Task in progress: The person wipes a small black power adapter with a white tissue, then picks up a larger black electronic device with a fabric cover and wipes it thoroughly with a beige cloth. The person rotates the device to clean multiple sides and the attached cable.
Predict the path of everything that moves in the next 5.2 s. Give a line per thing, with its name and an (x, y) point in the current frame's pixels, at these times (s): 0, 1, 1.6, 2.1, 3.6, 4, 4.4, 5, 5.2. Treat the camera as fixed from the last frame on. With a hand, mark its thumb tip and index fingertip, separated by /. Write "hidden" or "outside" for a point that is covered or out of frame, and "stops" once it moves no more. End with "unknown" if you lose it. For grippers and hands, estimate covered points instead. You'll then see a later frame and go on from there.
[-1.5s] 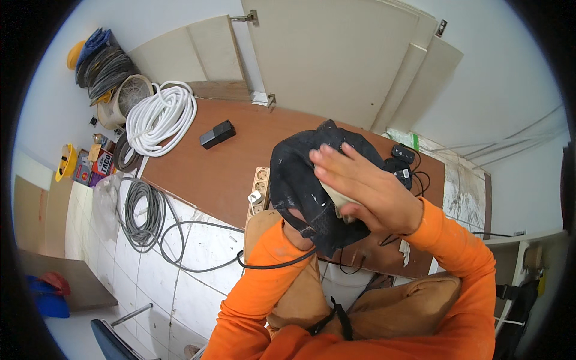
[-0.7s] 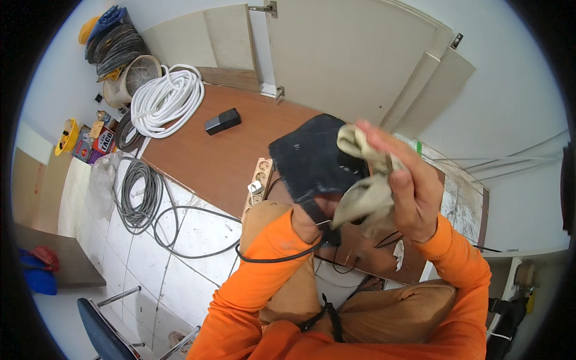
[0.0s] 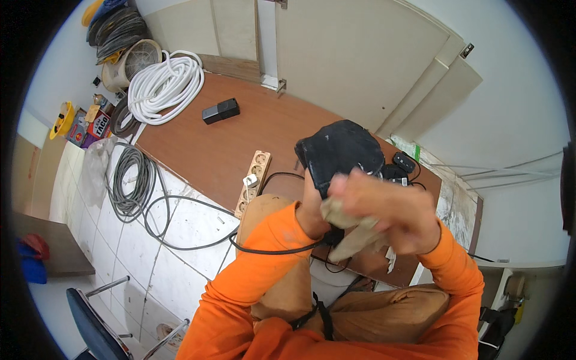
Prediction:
black cap with attached camera: (340, 155) (308, 151) (308, 145) (359, 159) (357, 131) (371, 130) (364, 134) (369, 133) (354, 137)
beige cloth: (351, 227) (319, 236) (386, 180) hidden (445, 150) (371, 190) (386, 173) (346, 192) (369, 195)
left hand: (323, 156)/(359, 150) (276, 122)/(314, 119) (271, 119)/(319, 108) (381, 181)/(388, 165) (316, 127)/(352, 113) (327, 143)/(374, 147) (330, 151)/(361, 136) (325, 143)/(365, 148) (320, 134)/(358, 132)
right hand: (368, 213)/(344, 189) (345, 247)/(324, 232) (408, 160)/(396, 138) (348, 199)/(349, 170) (472, 128)/(450, 110) (376, 205)/(376, 169) (389, 192)/(383, 167) (361, 210)/(347, 183) (375, 209)/(360, 184)

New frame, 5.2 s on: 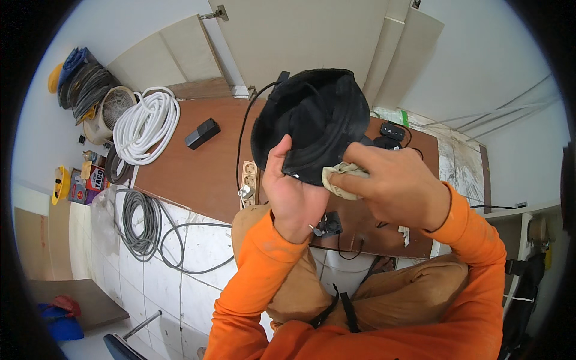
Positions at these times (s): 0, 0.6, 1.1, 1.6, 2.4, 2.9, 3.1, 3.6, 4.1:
black cap with attached camera: (311, 126) (314, 117) (323, 127) (318, 130) (307, 131) (310, 132) (310, 130) (285, 133) (265, 132)
beige cloth: (344, 180) (320, 183) (342, 165) (370, 127) (356, 163) (338, 190) (366, 153) (379, 138) (344, 169)
left hand: (277, 134)/(315, 119) (277, 143)/(308, 118) (283, 143)/(309, 122) (281, 145)/(308, 126) (265, 150)/(289, 126) (268, 149)/(293, 124) (269, 150)/(293, 125) (249, 160)/(263, 139) (244, 165)/(256, 144)
right hand: (355, 192)/(329, 172) (350, 193)/(321, 177) (360, 173)/(341, 161) (384, 141)/(361, 125) (363, 180)/(361, 162) (351, 202)/(342, 183) (370, 163)/(360, 145) (379, 118)/(362, 116) (336, 163)/(333, 146)

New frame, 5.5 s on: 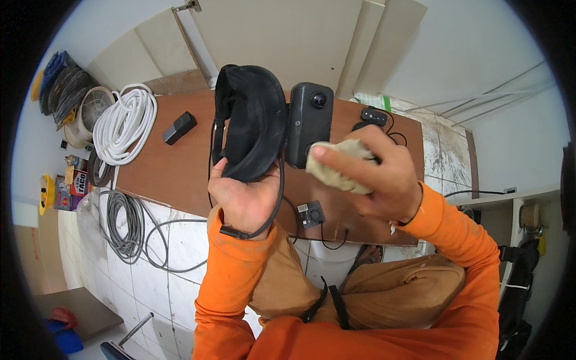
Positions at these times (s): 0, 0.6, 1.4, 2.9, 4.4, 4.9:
black cap with attached camera: (265, 121) (273, 124) (284, 127) (155, 190) (202, 201) (198, 195)
beige cloth: (340, 166) (349, 157) (382, 111) (274, 265) (313, 205) (288, 235)
left hand: (227, 155)/(238, 129) (233, 154)/(246, 131) (234, 151)/(253, 131) (200, 138)/(203, 108) (199, 153)/(233, 106) (202, 154)/(236, 112)
right hand: (347, 170)/(321, 145) (355, 159)/(330, 133) (379, 127)/(363, 98) (303, 265)/(277, 254) (318, 220)/(299, 196) (305, 243)/(272, 233)

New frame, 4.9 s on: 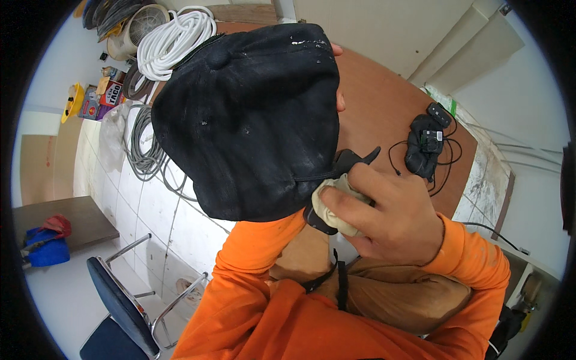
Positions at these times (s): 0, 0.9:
beige cloth: (337, 203) (329, 194)
left hand: (276, 79)/(322, 50) (263, 72)/(315, 56)

